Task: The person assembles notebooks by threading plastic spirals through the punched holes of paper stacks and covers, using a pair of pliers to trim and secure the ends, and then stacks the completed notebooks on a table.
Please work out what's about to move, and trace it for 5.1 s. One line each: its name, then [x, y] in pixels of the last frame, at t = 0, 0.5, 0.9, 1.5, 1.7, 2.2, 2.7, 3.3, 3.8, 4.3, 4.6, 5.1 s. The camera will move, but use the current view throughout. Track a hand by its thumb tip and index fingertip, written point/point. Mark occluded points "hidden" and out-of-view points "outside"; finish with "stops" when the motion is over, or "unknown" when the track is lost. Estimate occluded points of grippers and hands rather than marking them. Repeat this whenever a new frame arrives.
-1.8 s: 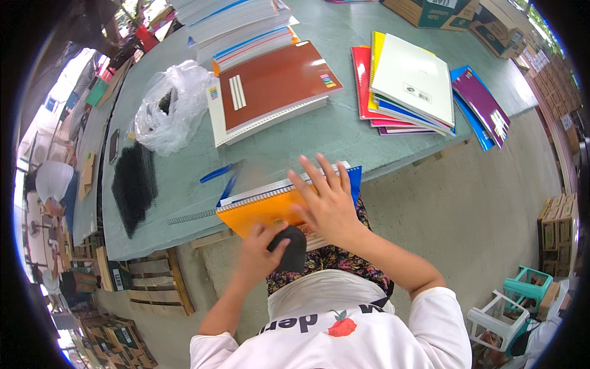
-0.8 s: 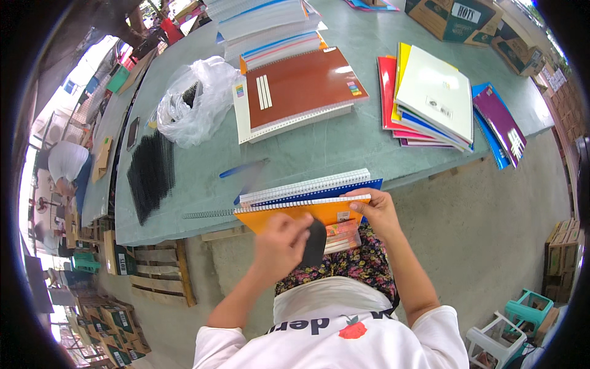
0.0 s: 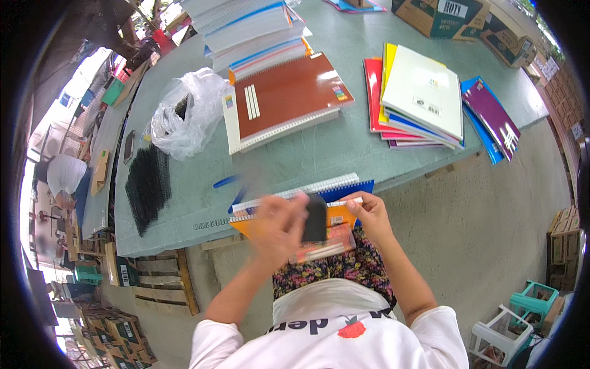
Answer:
orange notebook: [300, 220] [271, 227] [291, 225] [281, 224] [281, 227] [274, 227] [278, 232] [292, 224] [297, 223] [300, 224] [287, 238] [410, 120]
black rubber pad: [313, 218] [338, 210] [184, 196] stops
blue-handled pliers: [234, 185] [234, 185] [234, 185] [234, 185] [234, 185] [234, 185] [215, 186] [228, 236] [227, 252] [204, 222] [134, 117] [226, 190]
black plastic spiral: [254, 217] [262, 218] [279, 212] [281, 216] [286, 213] [275, 215] [264, 215] [283, 205] [292, 203] [291, 220] [291, 227] [371, 100]
left hand: [299, 215]/[303, 199] [323, 202]/[330, 187] [170, 188]/[164, 182] [331, 217]/[334, 206] [355, 217]/[356, 209] [350, 214]/[346, 198] [216, 198]/[214, 181] [241, 240]/[246, 239] [237, 241]/[254, 242] [226, 227]/[224, 227] [149, 114]/[153, 122] [195, 175]/[189, 173]
right hand: [346, 203]/[340, 203] [360, 192]/[338, 201] [337, 203]/[331, 201] [348, 215]/[344, 208] [349, 217]/[346, 214] [351, 215]/[349, 210] [263, 226]/[260, 213] [244, 221]/[233, 219] [245, 219]/[246, 212] [242, 248]/[233, 241] [305, 235]/[299, 222] [429, 77]/[420, 72]

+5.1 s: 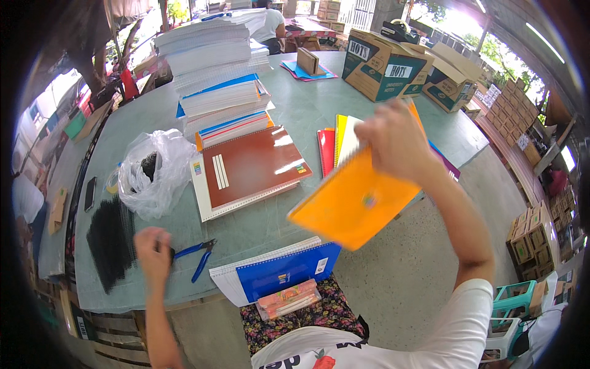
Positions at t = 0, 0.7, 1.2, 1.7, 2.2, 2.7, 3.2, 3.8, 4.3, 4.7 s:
orange notebook: [364, 189] [360, 161] stops
blue notebook: [288, 272] [288, 272] [267, 277] [259, 281] [270, 283] stops
black plastic spiral: [332, 175] [333, 143] stops
black plastic spiral: hidden hidden hidden [213, 299] [197, 305] [213, 294] [218, 286] [206, 320] [210, 291] [199, 331]
left hand: [166, 237]/[159, 234] [112, 247]/[106, 248] [84, 329]/[86, 321] [222, 307]/[204, 283] [203, 306]/[200, 298] [224, 291]/[222, 287] [232, 291]/[228, 291] [205, 287]/[203, 283] [217, 296]/[207, 285] [216, 294]/[218, 297]
right hand: [378, 151]/[372, 147] [283, 233]/[279, 212] [313, 233]/[312, 230] [284, 240]/[282, 229] [251, 291]/[233, 286] [257, 294]/[237, 289] [257, 300]/[241, 292] [245, 297]/[233, 288] [226, 288]/[223, 279] [227, 287]/[222, 280]

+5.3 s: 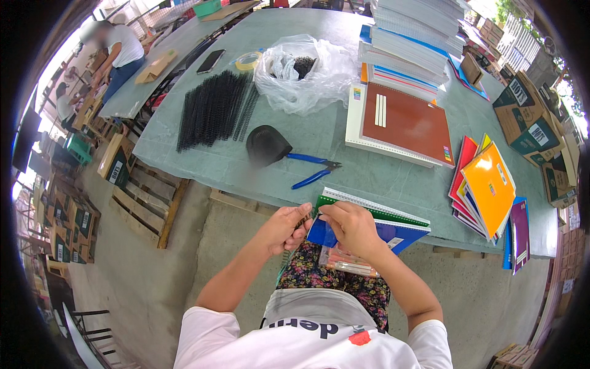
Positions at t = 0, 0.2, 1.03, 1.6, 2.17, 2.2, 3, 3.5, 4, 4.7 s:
blue notebook: [369, 234] [369, 234] [369, 234] [369, 231] [360, 228] [360, 227] [364, 230] [348, 233] [352, 230] [359, 232]
black rubber pad: [267, 146] [267, 146] [267, 146] [267, 146] [267, 146] [267, 146] [319, 237] [311, 233] [317, 234] [334, 229]
black plastic spiral: [287, 256] [274, 261] [280, 254] [294, 222] [296, 208] [295, 204] [266, 209] [269, 204] [267, 199] [302, 199]
left hand: [308, 204]/[305, 226] [306, 207]/[301, 227] [310, 206]/[309, 224] [305, 209]/[301, 212] [308, 193]/[301, 176] [305, 180]/[295, 163] [308, 232]/[315, 218] [298, 227]/[309, 215] [308, 227]/[319, 221] [323, 228]/[332, 221]
right hand: [324, 220]/[323, 212] [325, 225]/[321, 218] [324, 219]/[324, 211] [324, 214]/[329, 210] [330, 214]/[329, 206] [331, 215]/[329, 206] [366, 227]/[370, 219] [352, 220]/[354, 215] stops

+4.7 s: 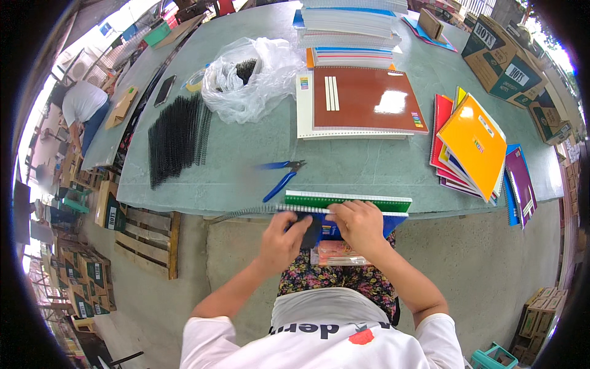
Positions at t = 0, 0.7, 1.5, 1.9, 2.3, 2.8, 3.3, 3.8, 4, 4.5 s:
blue notebook: [339, 227] [346, 228] [352, 228] [368, 228] [334, 227] [327, 225] [336, 229] [338, 225] stops
black rubber pad: [310, 232] [315, 210] [334, 209] [360, 217] [354, 235] [372, 245] [253, 141] [230, 154] stops
black plastic spiral: [272, 208] [285, 202] [295, 203] [275, 203] [311, 204] [323, 206] [331, 209] [324, 209] [328, 214] [330, 211]
left hand: [301, 232]/[308, 224] [295, 204]/[296, 189] [334, 220]/[342, 210] [342, 209]/[351, 195] [349, 232]/[360, 224] [371, 236]/[384, 228] [238, 125]/[226, 116] [363, 227]/[370, 216] [367, 229]/[368, 215] [378, 227]/[377, 214]
right hand: [331, 217]/[332, 211] [377, 231]/[374, 217] [372, 226]/[368, 215] [392, 211]/[374, 219] [392, 209]/[376, 213] [397, 210]/[374, 217] [384, 222]/[375, 215] [385, 225]/[382, 215] [389, 229]/[386, 218] [387, 230]/[386, 219]

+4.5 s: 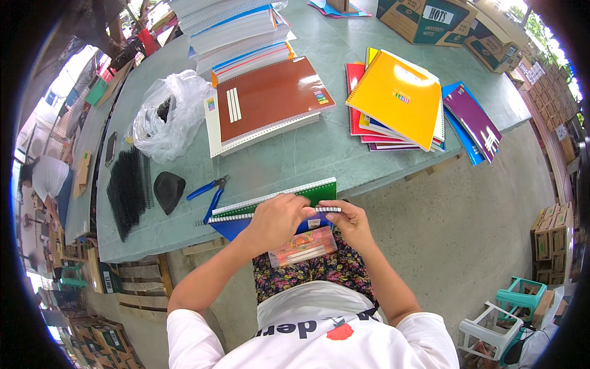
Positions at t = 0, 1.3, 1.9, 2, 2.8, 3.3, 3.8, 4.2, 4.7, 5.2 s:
blue notebook: [275, 224] [239, 242] [236, 238] [235, 238] [246, 236] [243, 243] [261, 240] [408, 57] [399, 88] [386, 92]
green notebook: [304, 194] [304, 194] [304, 194] [304, 194] [304, 194] [304, 194] [304, 194] [304, 194] [304, 194] [304, 208]
blue-handled pliers: [212, 189] [218, 192] [212, 235] [213, 235] [218, 249] [186, 196] [213, 188] [217, 193] stops
black plastic spiral: [258, 215] [247, 216] [257, 203] [256, 203] [273, 202] [270, 216] [271, 229] [458, 36] hidden hidden
black plastic spiral: hidden hidden hidden hidden hidden hidden hidden hidden [113, 185] [198, 286]
left hand: [309, 216]/[304, 203] [218, 204]/[214, 187] [219, 246]/[221, 235] [219, 246]/[223, 237] [218, 241]/[237, 245] [196, 197]/[195, 202] [220, 194]/[208, 185] [151, 192]/[148, 194] [109, 198]/[107, 204] [201, 248]/[188, 223]
right hand: [325, 215]/[320, 205] [264, 226]/[261, 212] [224, 217]/[211, 210] [224, 219]/[210, 211] [226, 220]/[226, 213] [225, 238]/[222, 231] [296, 236]/[282, 220] [461, 38]/[447, 32] [391, 107]/[399, 85] [235, 215]/[232, 207]

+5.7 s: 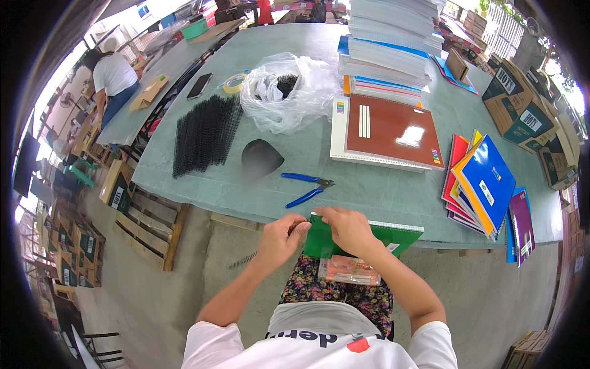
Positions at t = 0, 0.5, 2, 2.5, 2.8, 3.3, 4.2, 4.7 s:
green notebook: [361, 240] [333, 247] [340, 237] [361, 241] [359, 239] [369, 240] [378, 244] [396, 246]
black rubber pad: [261, 159] [261, 159] [304, 233] [320, 237] [320, 242] [336, 242] [354, 215] [383, 222]
black plastic spiral: [256, 254] [252, 233] [253, 220] [286, 211] [291, 212] [309, 209] [324, 210] [341, 214]
left hand: [306, 224]/[300, 223] [305, 225]/[308, 218] [297, 224]/[303, 209] [304, 228]/[316, 214] [309, 237]/[326, 224] [329, 236]/[338, 227] [345, 218]/[355, 206] [365, 208]/[374, 193]
right hand: [330, 224]/[317, 212] [321, 219]/[318, 214] [347, 228]/[349, 213] [360, 234]/[367, 230] [354, 235]/[359, 231] [358, 238]/[362, 234] [395, 248]/[395, 238] [399, 243]/[396, 237]

